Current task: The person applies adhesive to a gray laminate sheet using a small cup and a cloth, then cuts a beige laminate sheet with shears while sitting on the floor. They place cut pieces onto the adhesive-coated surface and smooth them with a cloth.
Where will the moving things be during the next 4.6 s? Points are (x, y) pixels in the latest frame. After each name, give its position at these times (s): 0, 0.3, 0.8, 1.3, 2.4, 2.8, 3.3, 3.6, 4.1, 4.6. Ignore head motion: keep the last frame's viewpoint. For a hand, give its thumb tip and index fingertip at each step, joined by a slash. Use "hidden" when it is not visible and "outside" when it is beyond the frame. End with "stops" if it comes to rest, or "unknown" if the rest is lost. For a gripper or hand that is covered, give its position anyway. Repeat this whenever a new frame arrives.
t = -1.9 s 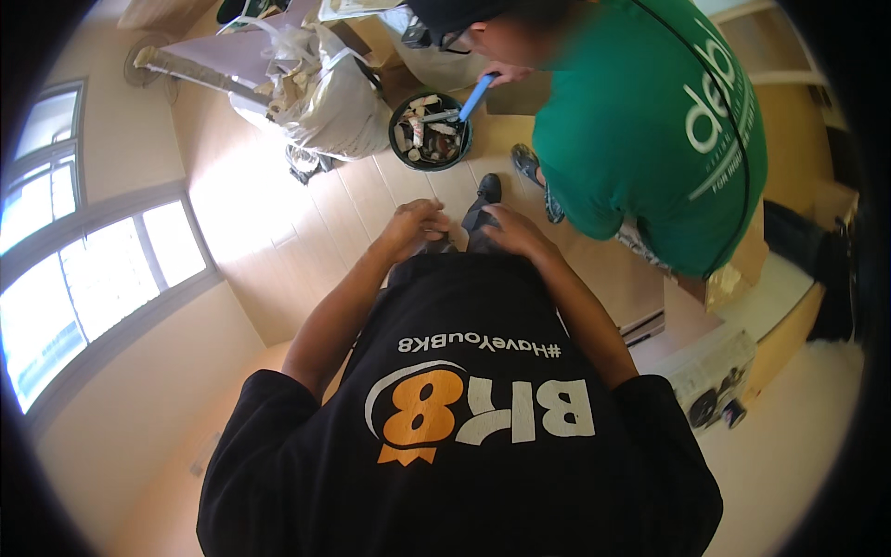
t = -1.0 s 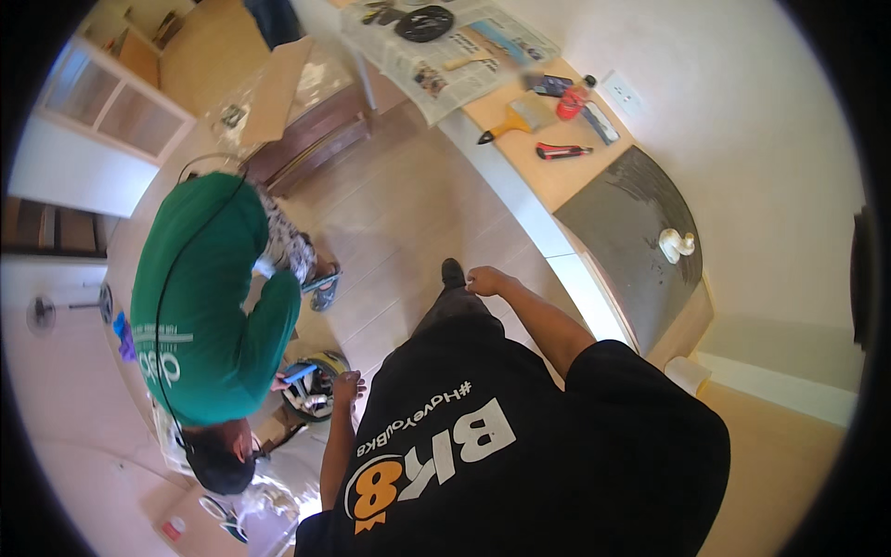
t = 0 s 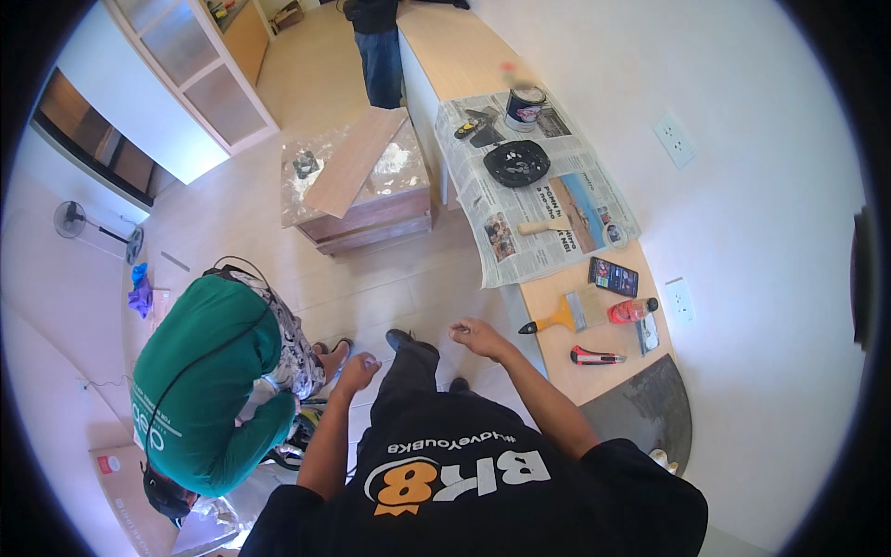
left hand: (380, 365)/(373, 363) (387, 328)/(379, 324) (336, 246)/(337, 246) (246, 224)/(251, 230) (169, 256)/(171, 262) (153, 255)/(152, 266) (145, 248)/(147, 256) (141, 270)/(144, 279) (156, 266)/(163, 267) (166, 248)/(171, 246)
right hand: (451, 335)/(451, 328) (454, 300)/(456, 299) (376, 250)/(382, 252) (310, 208)/(314, 212) (241, 220)/(243, 218) (208, 203)/(212, 203) (184, 196)/(189, 196) (157, 214)/(158, 213) (146, 243)/(149, 243) (156, 250)/(159, 248)

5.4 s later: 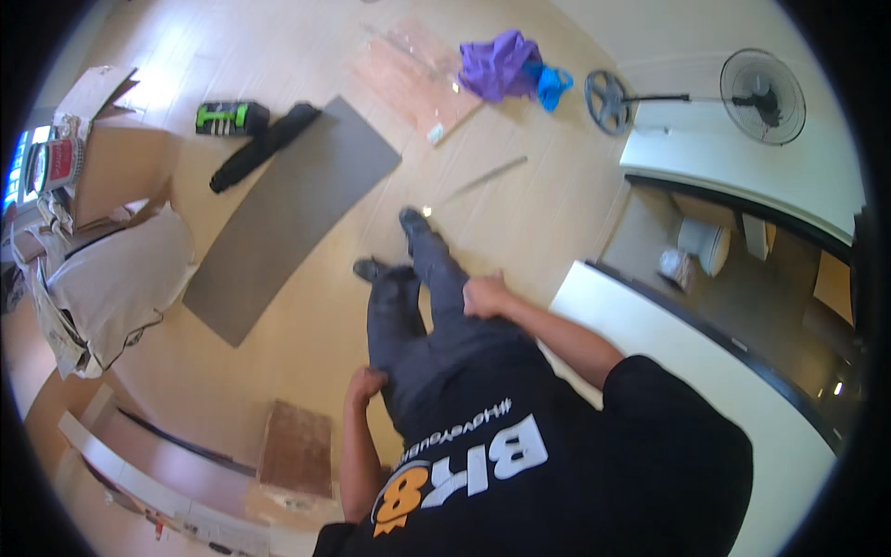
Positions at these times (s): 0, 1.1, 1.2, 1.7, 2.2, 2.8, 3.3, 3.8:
purple fabric bag: (498, 67) (498, 67) (496, 62) (501, 63) (501, 102) (504, 89) (519, 73) (504, 59)
blue plastic bag: (551, 86) (551, 86) (551, 86) (551, 86) (551, 86) (551, 86) (551, 86) (519, 117)
left hand: (386, 382)/(382, 385) (357, 222)/(352, 221) (343, 205)/(340, 200) (297, 232)/(297, 234) (367, 182)/(365, 185) (375, 196)/(364, 195) stops
right hand: (470, 314)/(475, 308) (476, 97)/(483, 74) (467, 82)/(468, 58) (531, 92)/(532, 92) (498, 182)/(496, 183) (509, 102)/(509, 97) (533, 43)/(531, 46) (531, 22)/(528, 24)

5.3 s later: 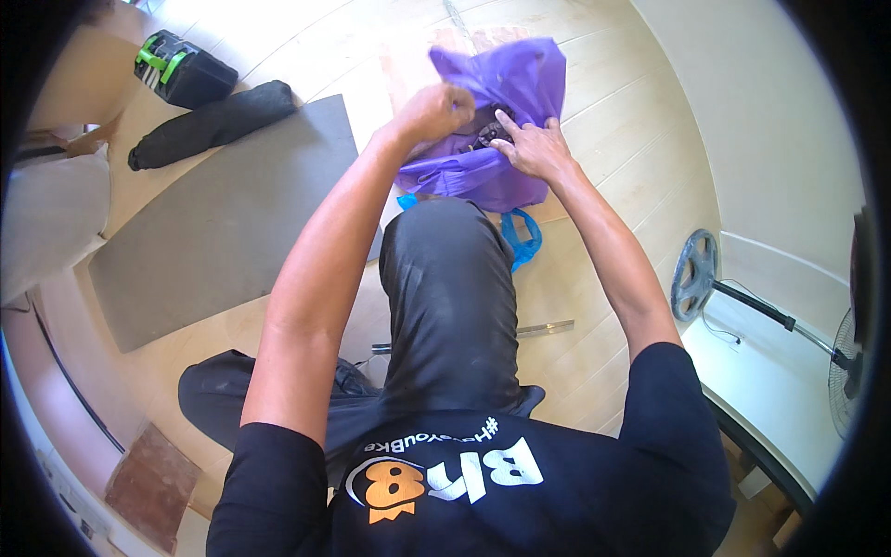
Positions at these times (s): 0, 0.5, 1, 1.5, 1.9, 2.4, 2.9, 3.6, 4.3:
purple fabric bag: (494, 125) (488, 145) (493, 135) (493, 141) (480, 147) (467, 149) stops
yellow and black shears: hidden (486, 163) (486, 163) (486, 163) (464, 173) (484, 104) hidden (96, 388) (110, 357)
left hand: (470, 127)/(473, 106) (442, 214)/(442, 205) (468, 177)/(463, 163) (477, 204)/(474, 191) (455, 242)/(460, 232) (416, 168)/(423, 180) (281, 236)/(308, 168) (213, 314)/(253, 214) (213, 273)/(196, 228)
right hand: (497, 141)/(503, 117) (524, 172)/(531, 135) (536, 119)/(523, 88) (499, 164)/(485, 155) (464, 167)/(454, 161) (543, 112)/(546, 79) (319, 204)/(268, 220) (183, 189)/(180, 153) (304, 116)/(313, 116)

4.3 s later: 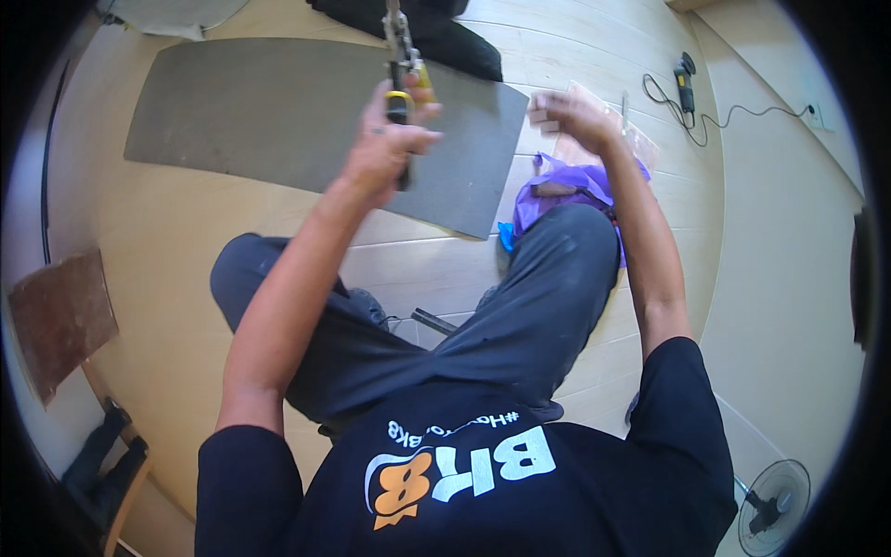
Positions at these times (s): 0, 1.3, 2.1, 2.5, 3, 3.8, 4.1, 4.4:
yellow and black shears: (402, 84) (292, 128) (303, 130) (332, 105) (407, 101) (294, 86) (336, 110) (291, 123)
laminate sheet with gray and beige sides: (320, 128) (320, 128) (354, 141) (380, 152) (437, 157) (501, 195) (495, 198) (480, 187)
left hand: (423, 143)/(425, 94) (347, 175)/(346, 141) (373, 181)/(379, 150) (382, 160)/(387, 128) (361, 156)/(375, 122) (311, 131)/(320, 74) (322, 168)/(337, 118) (295, 190)/(295, 131)

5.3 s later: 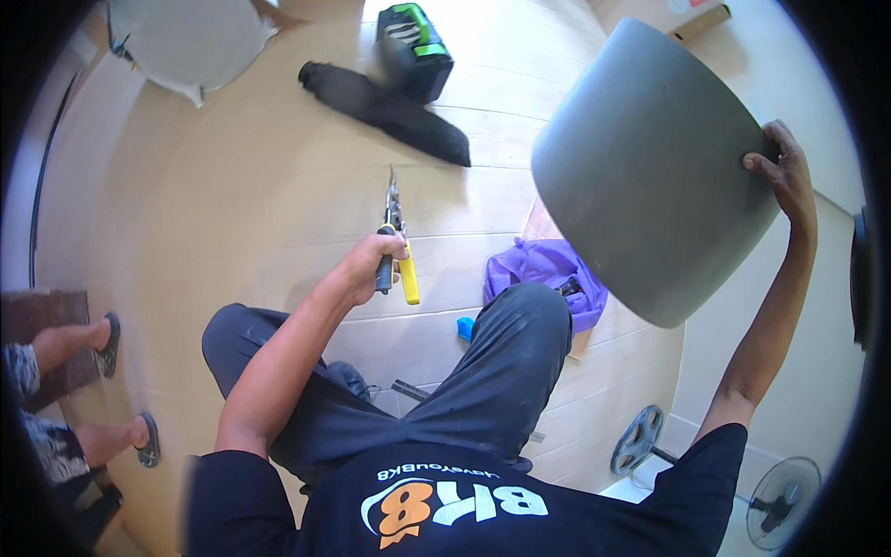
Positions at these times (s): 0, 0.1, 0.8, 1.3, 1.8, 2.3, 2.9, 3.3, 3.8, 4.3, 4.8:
yellow and black shears: (395, 240) (397, 238) (395, 237) (397, 234) (367, 259) (346, 277) (341, 254) (345, 283) (335, 257) stops
laminate sheet with gray and beige sides: (651, 174) (680, 168) (542, 192) (545, 259) (527, 293) (510, 247) (502, 262) (499, 265) (495, 261) (495, 261) (504, 255)
left hand: (405, 251)/(404, 247) (405, 248)/(406, 244) (399, 247)/(403, 239) (388, 248)/(401, 237) (376, 247)/(389, 252) (357, 278)/(353, 276) (353, 246)/(347, 251) (347, 312)/(328, 270) (333, 289)/(328, 261) (330, 300)/(323, 266) (328, 295)/(316, 256)
right hand: (747, 156)/(761, 139) (770, 159)/(787, 145) (571, 229)/(580, 231) (511, 301)/(519, 257) (478, 349)/(476, 311) (505, 298)/(505, 279) (387, 253)/(375, 261) (397, 242)/(398, 243) (396, 250)/(399, 248) (378, 224)/(372, 221) (373, 232)/(367, 228)

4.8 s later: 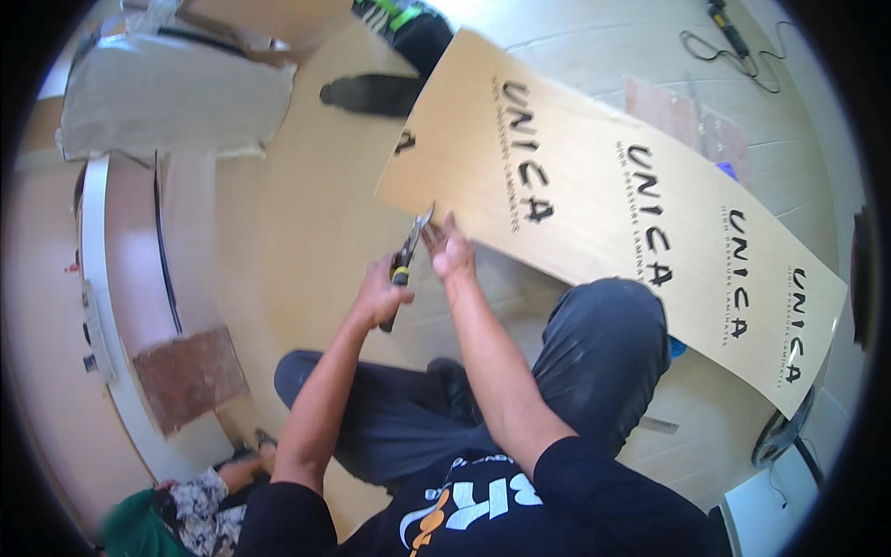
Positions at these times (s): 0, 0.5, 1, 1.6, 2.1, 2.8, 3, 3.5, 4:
yellow and black shears: (408, 258) (413, 260) (412, 259) (411, 260) (412, 258) (420, 259) (419, 256) (423, 247) (427, 236)
laminate sheet with gray and beige sides: (613, 202) (615, 213) (612, 214) (604, 216) (604, 215) (606, 218) (606, 219) (608, 214) (613, 218)
left hand: (409, 296)/(394, 255) (416, 300)/(405, 256) (417, 295)/(402, 256) (414, 295)/(402, 256) (412, 293)/(403, 255) (425, 288)/(408, 254) (424, 287)/(407, 252) (429, 277)/(405, 241) (435, 264)/(414, 233)
right hand: (449, 211)/(446, 206) (448, 210)/(443, 206) (446, 209)/(445, 204) (445, 209)/(446, 205) (447, 207)/(445, 203) (449, 209)/(444, 205) (449, 209)/(444, 205) (448, 215)/(455, 222) (436, 188)/(439, 148)

